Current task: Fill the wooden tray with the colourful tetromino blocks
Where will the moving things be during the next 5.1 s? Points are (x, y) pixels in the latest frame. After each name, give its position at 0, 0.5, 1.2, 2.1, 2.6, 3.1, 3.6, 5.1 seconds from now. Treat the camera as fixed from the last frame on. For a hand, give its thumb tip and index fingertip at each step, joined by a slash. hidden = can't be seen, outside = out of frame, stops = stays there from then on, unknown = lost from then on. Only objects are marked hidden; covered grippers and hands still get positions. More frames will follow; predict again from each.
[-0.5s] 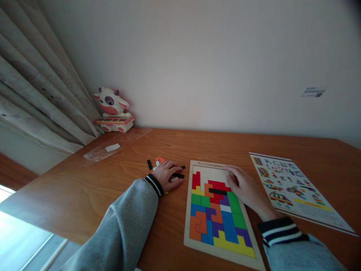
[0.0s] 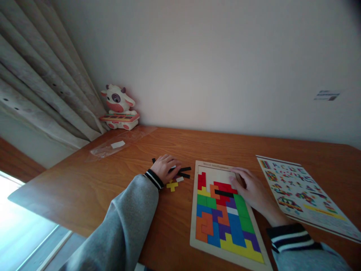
small blue block: hidden (168, 167) (171, 167) (205, 162) (214, 178) (211, 184) stops
left hand: (179, 168)/(181, 165) (165, 170)/(169, 167) (167, 171)/(174, 170) (200, 169)/(205, 164) (208, 182)/(214, 181) (207, 187)/(214, 180) (205, 188)/(215, 184) (186, 174)/(188, 171)

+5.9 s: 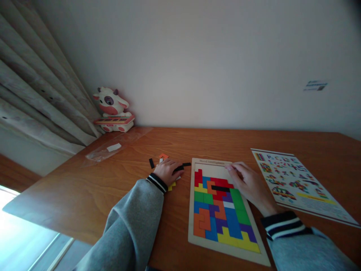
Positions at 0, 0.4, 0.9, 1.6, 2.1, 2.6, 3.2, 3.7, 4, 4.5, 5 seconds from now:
long black bar block: (186, 164) (186, 164) (185, 165) (186, 166) (202, 173) (213, 169) (212, 173) stops
long black bar block: (178, 169) (178, 168) (176, 170) (178, 169) hidden hidden hidden hidden (207, 179) (202, 181) (203, 184)
left hand: (182, 170)/(183, 166) (181, 168)/(182, 166) (180, 170)/(184, 166) (181, 168)/(184, 165) (193, 177)/(199, 172) (198, 180)/(205, 176) (200, 178)/(199, 176) (197, 175)/(198, 172) (199, 180)/(203, 179) (198, 177)/(201, 176) (201, 186)/(202, 182)
right hand: (229, 168)/(226, 170) (229, 168)/(226, 170) (229, 169)/(226, 170) (228, 169)/(225, 171) (220, 175)/(216, 173) (222, 170)/(219, 170) (219, 174)/(214, 170) (219, 177)/(212, 173) (217, 180)/(212, 174) (226, 170)/(223, 168) (230, 166)/(227, 164)

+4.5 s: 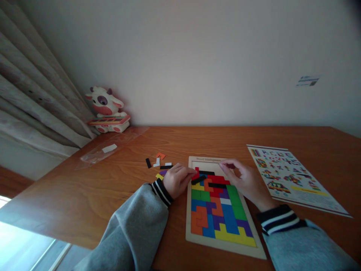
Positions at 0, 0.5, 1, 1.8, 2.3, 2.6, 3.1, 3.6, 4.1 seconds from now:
long black bar block: (199, 179) (200, 182) (204, 179) (210, 164) (216, 159) (213, 162) (213, 162) (207, 177) (207, 186)
purple block: (163, 173) (163, 173) (163, 173) hidden hidden (177, 175) (177, 175) (180, 173) (180, 173)
left hand: (194, 175)/(197, 175) (198, 184)/(199, 180) (198, 182)/(201, 179) (172, 169)/(162, 171) (175, 165)/(171, 169) (177, 171)/(166, 173) (181, 185)/(175, 183) (178, 187)/(169, 185) (179, 188)/(171, 187)
right hand: (222, 167)/(219, 166) (226, 163)/(223, 161) (212, 180)/(210, 176) (220, 168)/(218, 167) (225, 162)/(222, 163) (223, 165)/(220, 165) (222, 166)/(218, 166) (215, 176)/(216, 181) (215, 177)/(217, 182)

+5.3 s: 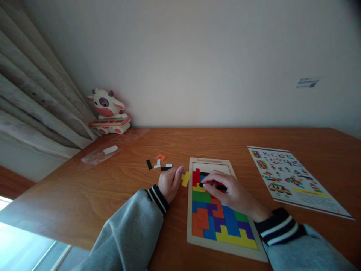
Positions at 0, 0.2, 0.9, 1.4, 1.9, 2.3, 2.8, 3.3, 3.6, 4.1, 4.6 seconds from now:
yellow T-shaped block: (185, 178) (200, 180) (229, 175) (230, 180) stops
yellow angular block: (176, 179) (176, 179) (176, 179) (176, 179) (176, 179) (176, 178) (175, 178) (175, 178) (174, 178) (177, 173) (197, 162)
left hand: (182, 168)/(181, 181) (196, 169)/(194, 183) (193, 183)/(191, 177) (199, 180)/(185, 161) (175, 173)/(176, 166) (176, 181)/(177, 173) (175, 176)/(177, 170) (177, 180)/(177, 175) (176, 183)/(178, 173) (174, 168)/(174, 170) (192, 157)/(191, 162)
right hand: (206, 184)/(203, 183) (206, 180)/(203, 177) (231, 172)/(226, 168) (230, 177)/(228, 175) (230, 169)/(228, 170) (229, 168)/(228, 169) (229, 169)/(227, 169) (228, 169)/(227, 169) (228, 169)/(227, 169) (228, 169)/(226, 170) (224, 167)/(221, 167)

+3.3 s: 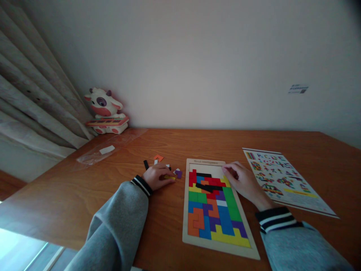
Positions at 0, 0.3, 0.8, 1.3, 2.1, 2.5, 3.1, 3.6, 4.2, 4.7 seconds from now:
yellow angular block: (171, 178) (170, 178) (174, 173) (194, 162) (199, 159) (196, 161) (192, 163) (193, 166) (198, 161) (191, 164)
left hand: (174, 181)/(174, 176) (172, 184)/(175, 174) (171, 168)/(171, 171) (188, 158)/(188, 162) (196, 165)/(198, 162) (198, 170)/(196, 166) (195, 167)/(192, 161) (195, 172)/(192, 166) (188, 169)/(191, 164) (189, 171)/(191, 162)
right hand: (224, 169)/(223, 170) (224, 170)/(223, 170) (224, 169)/(221, 170) (220, 168)/(217, 168) (201, 164)/(201, 162) (199, 167)/(195, 164) (198, 169)/(194, 164) (198, 169)/(195, 161) (200, 165)/(200, 162) (197, 167)/(191, 165)

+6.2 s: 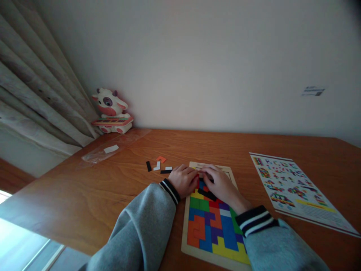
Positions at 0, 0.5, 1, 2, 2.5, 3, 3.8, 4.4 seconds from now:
long black bar block: (206, 194) (206, 193) (214, 184) (216, 169) (207, 177) stops
purple block: hidden hidden hidden hidden hidden (181, 175) (181, 176) (197, 174)
left hand: (197, 178)/(200, 176) (196, 179)/(198, 175) (199, 179)/(200, 175) (197, 177)/(200, 173) (196, 178)/(200, 173) (173, 162)/(176, 158) (183, 180)/(185, 172) (200, 177)/(200, 171)
right hand: (205, 173)/(198, 172) (206, 199)/(207, 191) (214, 182)/(214, 184) (221, 171)/(216, 169) (212, 177)/(206, 174) (212, 178)/(208, 179) (214, 176)/(210, 168) (211, 177)/(208, 171)

